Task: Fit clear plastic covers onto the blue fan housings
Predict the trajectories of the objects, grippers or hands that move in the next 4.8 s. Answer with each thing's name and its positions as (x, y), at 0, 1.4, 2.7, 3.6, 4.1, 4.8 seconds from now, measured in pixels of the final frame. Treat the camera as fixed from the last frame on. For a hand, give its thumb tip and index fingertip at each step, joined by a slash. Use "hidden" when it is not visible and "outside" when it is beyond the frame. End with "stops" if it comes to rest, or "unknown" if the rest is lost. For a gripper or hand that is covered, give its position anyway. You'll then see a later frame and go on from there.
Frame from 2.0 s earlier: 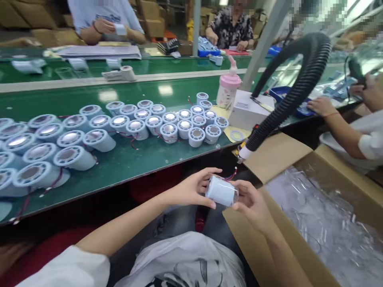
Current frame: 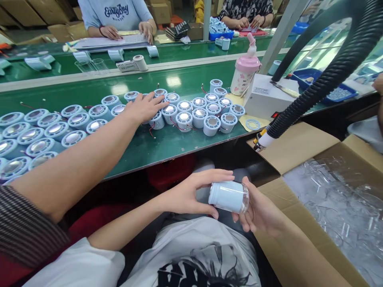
light blue fan housing: (226, 196) (231, 197) outside (192, 75) stops
clear plastic cover: (233, 198) (235, 197) (172, 13) hidden hidden hidden
light blue fan housing: (184, 120) (184, 120) (184, 120) (177, 125) (171, 122) (211, 188)
left hand: (218, 221)/(235, 181) (223, 217)/(233, 174) (175, 39)/(164, 4) (174, 133)/(188, 124) (174, 121)/(170, 118) (220, 182)/(222, 187)
right hand: (239, 177)/(233, 209) (240, 213)/(236, 181) (339, 79)/(315, 82) unknown

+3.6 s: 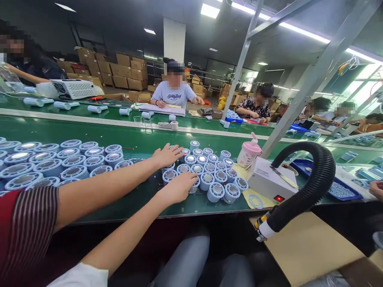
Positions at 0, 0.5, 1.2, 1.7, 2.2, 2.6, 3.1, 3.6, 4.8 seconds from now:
light blue fan housing: (193, 183) (191, 184) (211, 278) outside (228, 286) outside outside outside outside
left hand: (187, 190)/(201, 184) (193, 183)/(190, 177) (222, 274)/(224, 282) outside/(237, 274) outside/(239, 266) outside/(240, 272) outside/(239, 270) outside/(241, 273) unknown

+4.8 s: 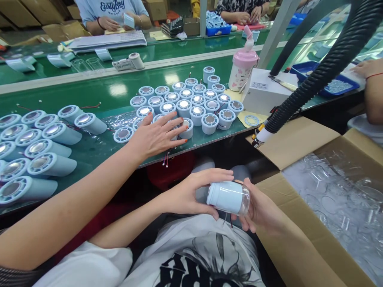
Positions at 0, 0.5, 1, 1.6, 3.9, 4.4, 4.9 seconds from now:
light blue fan housing: (226, 197) (231, 170) (247, 153) (237, 179) (168, 70) stops
clear plastic cover: (234, 199) (236, 173) (248, 157) (237, 183) hidden hidden hidden
light blue fan housing: hidden (171, 133) (171, 133) (171, 133) (166, 135) (207, 181) (220, 179)
right hand: (241, 176)/(229, 198) (241, 164)/(228, 174) (249, 150)/(238, 160) (241, 204)/(245, 178) unknown

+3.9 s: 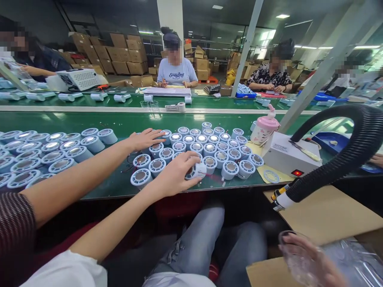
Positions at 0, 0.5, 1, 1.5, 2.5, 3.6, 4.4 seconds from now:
light blue fan housing: (196, 170) (225, 229) (240, 233) (242, 239) (245, 247) (246, 238) (264, 219)
clear plastic cover: hidden (250, 233) (248, 239) (250, 244) (254, 252) (252, 243) (267, 224)
left hand: (203, 171)/(203, 169) (238, 230)/(238, 228) (241, 259)/(250, 222) (240, 269)/(253, 221) (236, 275)/(259, 232) (245, 256)/(253, 216) (260, 230)/(271, 207)

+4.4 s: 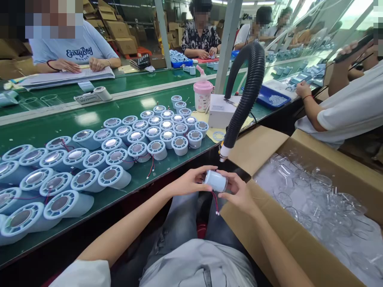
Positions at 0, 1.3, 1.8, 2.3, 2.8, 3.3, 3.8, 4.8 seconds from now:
light blue fan housing: (215, 181) hidden (124, 114) stops
light blue fan housing: (114, 177) (114, 177) (111, 188) (136, 195) (182, 211) (193, 209) (194, 210) (195, 215)
clear plastic cover: hidden hidden hidden hidden (204, 200) (199, 209) (200, 210) (203, 214)
right hand: (219, 197)/(222, 175) (273, 172)/(273, 169) unknown

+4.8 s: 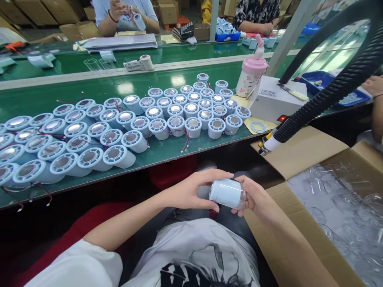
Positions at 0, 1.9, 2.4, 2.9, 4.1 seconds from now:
light blue fan housing: (226, 193) hidden (171, 73) stops
light blue fan housing: (193, 127) (193, 127) (193, 127) (188, 120) (225, 184)
clear plastic cover: hidden hidden hidden (301, 184) (231, 187)
right hand: (241, 179)/(233, 186) (324, 181)/(324, 183) unknown

